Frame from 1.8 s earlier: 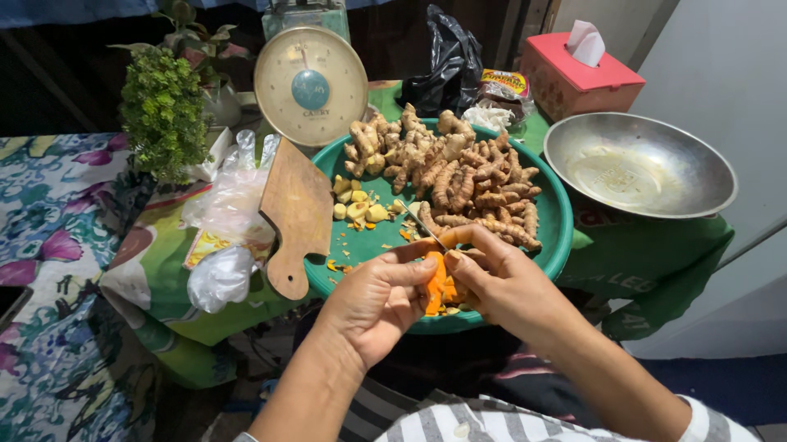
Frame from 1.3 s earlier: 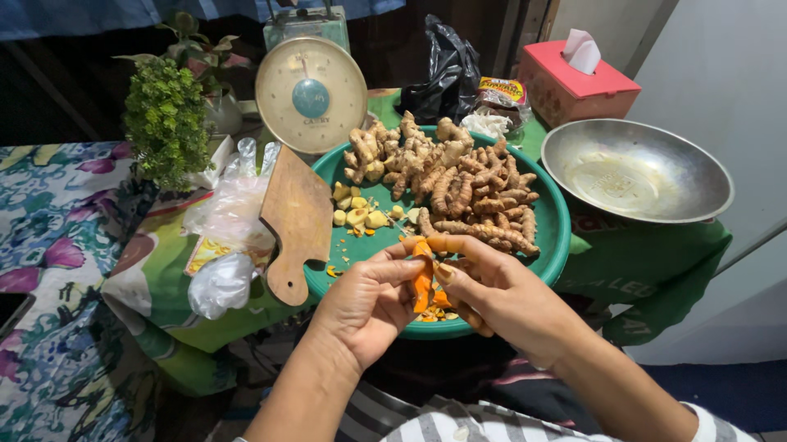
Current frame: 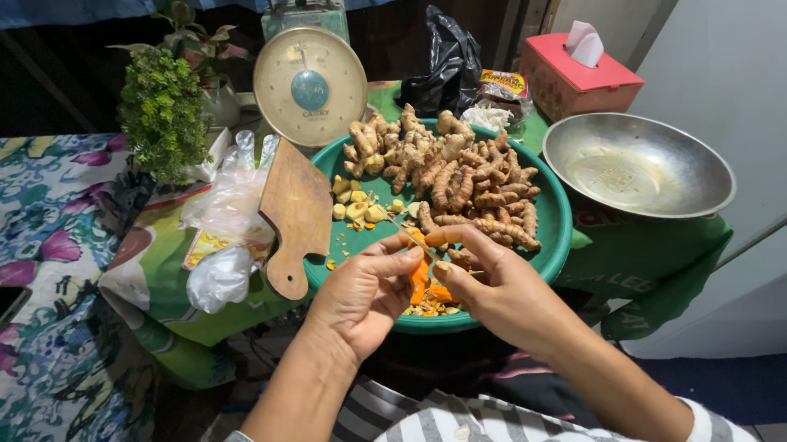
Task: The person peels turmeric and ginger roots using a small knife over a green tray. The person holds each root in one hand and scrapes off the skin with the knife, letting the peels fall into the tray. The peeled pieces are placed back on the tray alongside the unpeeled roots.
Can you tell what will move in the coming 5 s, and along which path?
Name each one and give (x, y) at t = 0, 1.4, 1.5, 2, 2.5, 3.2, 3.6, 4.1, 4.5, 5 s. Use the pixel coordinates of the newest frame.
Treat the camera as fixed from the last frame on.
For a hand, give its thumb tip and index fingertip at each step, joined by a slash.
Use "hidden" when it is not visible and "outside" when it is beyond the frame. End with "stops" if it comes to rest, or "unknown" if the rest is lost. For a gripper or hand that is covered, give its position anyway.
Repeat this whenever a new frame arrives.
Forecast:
small steel knife: (430, 253) (458, 265) (453, 259) (482, 286) (478, 313) (434, 272) (435, 262) (432, 269) (439, 268) (448, 267)
long peeled turmeric root: (418, 265) (428, 282) (429, 285) (421, 269) (406, 252) (403, 252) (419, 258) (410, 251) (423, 266) (424, 253)
left hand: (411, 251)/(412, 235) (423, 266)/(438, 249) (428, 266)/(447, 250) (407, 259)/(420, 239) (395, 249)/(399, 233) (389, 249)/(396, 243) (407, 261)/(409, 251) (402, 254)/(405, 243) (410, 261)/(413, 250) (411, 253)/(416, 237)
right hand: (438, 267)/(423, 239) (452, 249)/(443, 253) (456, 253)/(443, 251) (477, 236)/(453, 259) (448, 273)/(421, 252) (444, 289)/(416, 256) (446, 273)/(427, 253) (442, 282)/(419, 254) (441, 272)/(422, 255) (462, 273)/(436, 244)

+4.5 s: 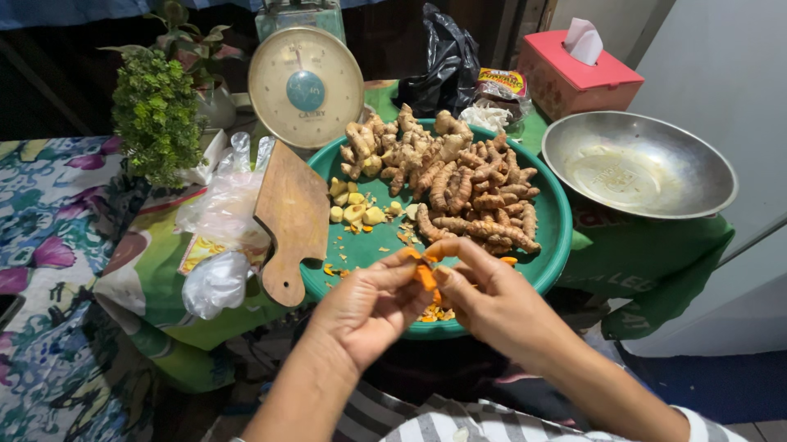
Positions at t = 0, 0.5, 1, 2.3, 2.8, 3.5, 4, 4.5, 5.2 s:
small steel knife: (438, 273) (447, 271) (481, 322) (442, 260) (436, 265) (452, 259) (467, 297) (457, 295) (455, 307)
long peeled turmeric root: (422, 270) (422, 257) (419, 261) (437, 276) (433, 280) (448, 292) (431, 276) (425, 281) (426, 297)
left hand: (409, 266)/(412, 253) (410, 258)/(415, 240) (408, 256)/(409, 239) (418, 265)/(427, 246) (419, 268)/(432, 248) (435, 276)/(450, 259) (415, 265)/(425, 250) (409, 273)/(417, 257) (410, 283)/(414, 273)
right hand: (439, 277)/(421, 259) (461, 278)/(434, 249) (461, 281)/(434, 253) (452, 275)/(434, 256) (454, 281)/(432, 252) (462, 272)/(447, 261) (462, 284)/(438, 264) (455, 294)/(433, 276) (452, 303)/(433, 292)

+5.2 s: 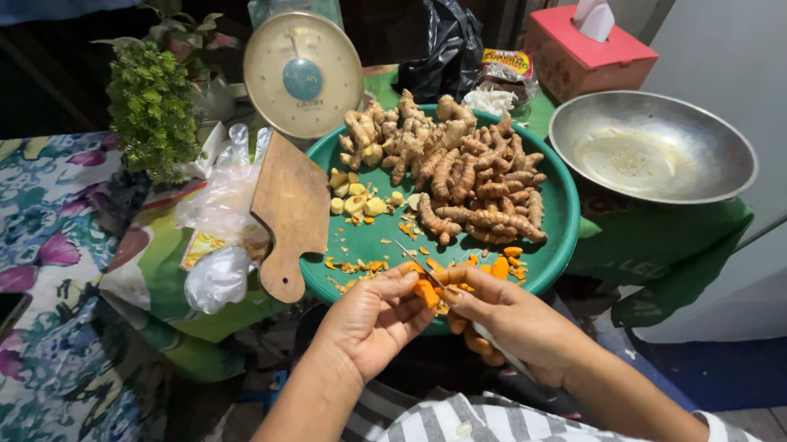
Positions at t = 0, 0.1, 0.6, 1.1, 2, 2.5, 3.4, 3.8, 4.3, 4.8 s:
small steel knife: (455, 302) (455, 302) (505, 272) (451, 276) (459, 251) (511, 280) (420, 285) (413, 258) (426, 232) (486, 287)
long peeled turmeric root: (425, 291) (426, 290) (438, 267) (425, 246) (446, 264) (424, 270) (359, 349) (375, 338) (396, 283) (425, 282)
left hand: (409, 278)/(413, 267) (411, 278)/(415, 268) (421, 269)/(419, 248) (413, 255)/(410, 231) (428, 251)/(437, 229) (417, 251)/(433, 225) (387, 288)/(405, 262) (406, 280)/(421, 261) (409, 254)/(424, 230) (429, 258)/(432, 240)
right hand: (451, 298)/(432, 286) (453, 295)/(435, 288) (496, 251)/(478, 246) (466, 291)/(437, 252) (468, 266)/(447, 240) (499, 240)/(479, 229) (433, 302)/(407, 259) (429, 280)/(416, 254) (453, 261)/(433, 230) (472, 254)/(459, 248)

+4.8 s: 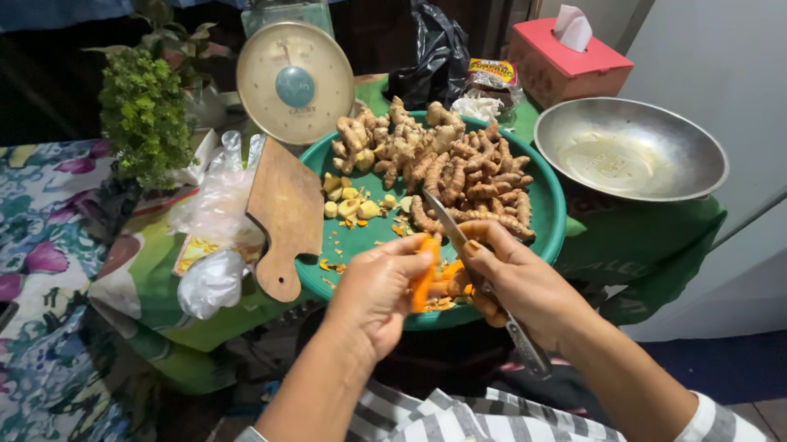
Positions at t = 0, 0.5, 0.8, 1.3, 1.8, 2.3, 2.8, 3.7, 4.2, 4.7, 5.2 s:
small steel knife: (482, 280) (548, 264) (554, 265) (555, 266) (554, 262) (551, 257) (552, 260) (547, 262) (568, 250) (564, 250) (558, 251)
long peeled turmeric root: (424, 273) (394, 229) (395, 227) (397, 223) (398, 219) (347, 234) stops
thick peeled turmeric piece: hidden (461, 286) (461, 286) (461, 286) (461, 286) (467, 265) (415, 255) (351, 242) stops
small peeled turmeric piece: hidden (485, 277) (485, 277) (485, 258) (438, 244) (393, 230) stops
left hand: (427, 253)/(429, 238) (384, 246)/(387, 217) (461, 264)/(477, 239) (480, 271)/(491, 249) (393, 228)/(394, 218) (465, 282)/(459, 263) (467, 276)/(468, 263) (446, 257)/(450, 255) (506, 261)/(503, 248) (398, 224)/(400, 223) (498, 250)/(503, 248)
right hand: (468, 249)/(455, 244) (525, 249)/(520, 264) (531, 249)/(529, 262) (528, 247)/(526, 261) (527, 247)/(521, 255) (525, 242)/(519, 255) (530, 241)/(528, 255) (525, 244)/(521, 262) (543, 239)/(535, 243) (541, 242)/(531, 237) (538, 244)/(527, 238)

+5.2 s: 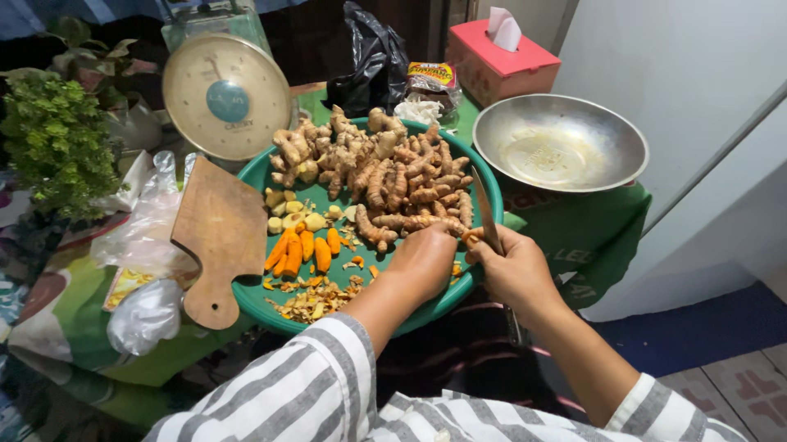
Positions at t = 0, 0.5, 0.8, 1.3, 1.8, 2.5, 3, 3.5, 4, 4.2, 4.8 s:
small steel knife: (494, 248) (493, 244) (488, 245) (486, 246) (435, 253) (447, 212) (435, 222) (439, 225) (443, 216) (425, 214) (370, 289)
small ginger knob: hidden hidden hidden hidden hidden hidden hidden (320, 208) (318, 245) (309, 249) (318, 256)
left hand: (440, 251)/(446, 248) (360, 249)/(378, 250) (392, 293)/(400, 287) (316, 251)/(303, 239) (406, 317)/(386, 310) (321, 230)/(323, 226) (305, 163)/(293, 159) (328, 210)/(320, 194) (328, 253)/(305, 229) (328, 245)/(315, 231) (302, 253)/(311, 247)
right hand: (475, 242)/(466, 237) (475, 249)/(467, 239) (470, 252)/(462, 241) (470, 257)/(465, 245) (453, 272)/(455, 275) (449, 222)/(449, 215) (434, 223)/(433, 216) (437, 227)/(435, 217) (449, 227)/(442, 205) (426, 232)/(412, 206) (362, 279)/(350, 255)

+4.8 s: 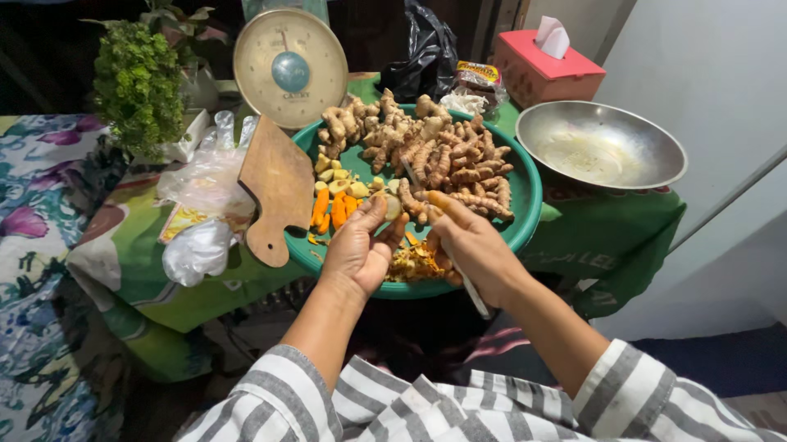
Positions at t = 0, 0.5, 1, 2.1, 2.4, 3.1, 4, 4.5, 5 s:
small steel knife: (440, 233) (432, 247) (413, 222) (437, 237) (435, 244) (430, 233) (447, 238) (462, 234) (440, 237)
small ginger knob: (389, 206) (385, 211) (389, 209) (400, 208) (396, 208) (400, 212) (401, 210) (402, 208) (413, 210)
left hand: (377, 201)/(383, 198) (383, 208)/(380, 201) (385, 204)/(383, 196) (387, 200)/(396, 196) (386, 201)/(391, 199) (388, 203)/(396, 199) (396, 213)/(397, 197) (398, 209)/(389, 196) (405, 205)/(401, 204)
right hand: (437, 221)/(424, 203) (417, 239)/(404, 204) (415, 234)/(402, 202) (432, 223)/(419, 200) (424, 232)/(414, 200) (419, 226)/(412, 208) (446, 212)/(437, 212) (448, 210)/(439, 224) (433, 224)/(431, 192)

